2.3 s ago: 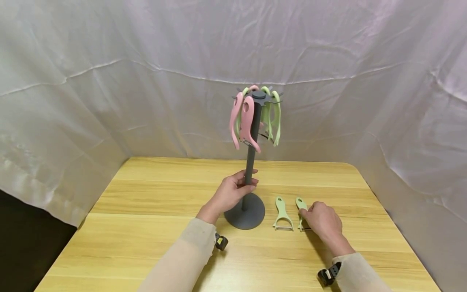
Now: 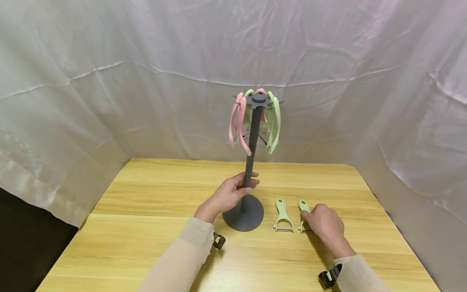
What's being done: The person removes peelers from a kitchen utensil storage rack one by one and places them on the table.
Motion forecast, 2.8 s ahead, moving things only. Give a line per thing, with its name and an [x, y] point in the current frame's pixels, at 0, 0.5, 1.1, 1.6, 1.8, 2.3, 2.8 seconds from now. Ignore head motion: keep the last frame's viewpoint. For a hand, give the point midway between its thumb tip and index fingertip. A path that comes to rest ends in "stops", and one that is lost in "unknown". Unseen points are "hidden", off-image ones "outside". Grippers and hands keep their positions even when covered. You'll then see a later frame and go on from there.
right hand: [309, 218] [309, 218] [304, 204] [293, 183] [290, 174] [288, 151] [284, 141]

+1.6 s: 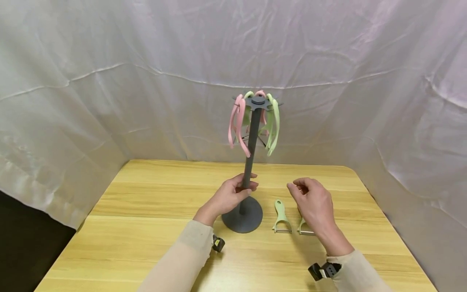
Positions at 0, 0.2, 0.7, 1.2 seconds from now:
right hand: [292, 185] [289, 176] [287, 153] [283, 142]

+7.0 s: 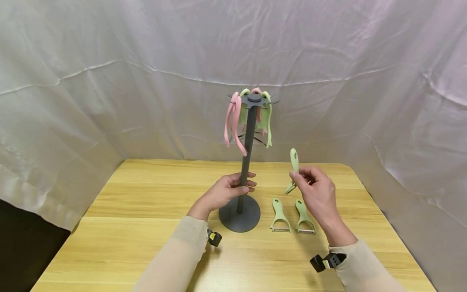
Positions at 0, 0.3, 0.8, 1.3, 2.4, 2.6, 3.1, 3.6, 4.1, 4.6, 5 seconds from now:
light green peeler: [295, 170] [295, 180] [304, 193] [312, 201] [324, 212] [324, 214] [324, 217] [323, 216] [322, 218] [322, 224] [322, 224]
right hand: [294, 172] [295, 181] [304, 193] [312, 203] [323, 213] [325, 216] [325, 218] [323, 216] [325, 212] [319, 203] [315, 200]

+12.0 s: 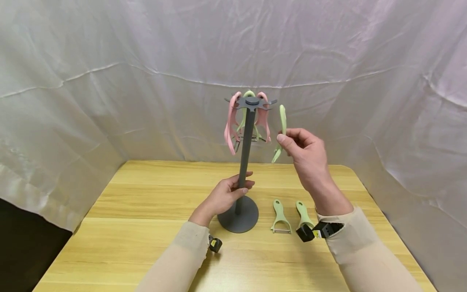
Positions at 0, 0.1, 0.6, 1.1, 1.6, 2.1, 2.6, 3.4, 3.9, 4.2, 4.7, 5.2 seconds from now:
light green peeler: [282, 133] [284, 138] [293, 166] [309, 187] [330, 203] [340, 211] [341, 215] [340, 216] [343, 221] stops
right hand: [280, 136] [282, 140] [292, 166] [310, 186] [332, 206] [342, 215] [344, 219] [342, 219] [338, 213] [328, 206] [307, 199] [290, 193]

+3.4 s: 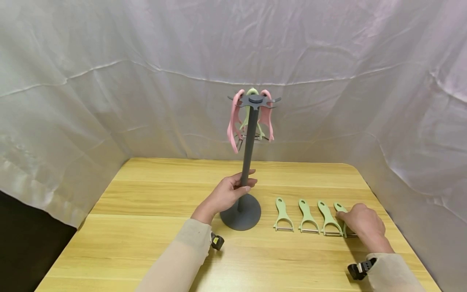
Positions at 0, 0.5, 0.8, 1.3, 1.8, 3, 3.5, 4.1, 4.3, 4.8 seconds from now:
left hand: [255, 180] [255, 180] [255, 180] [255, 180] [254, 180] [241, 185] [228, 190] [221, 194] stops
right hand: [345, 217] [341, 211] [331, 205] [310, 197] [292, 192] [259, 185] [246, 178] [239, 178] stops

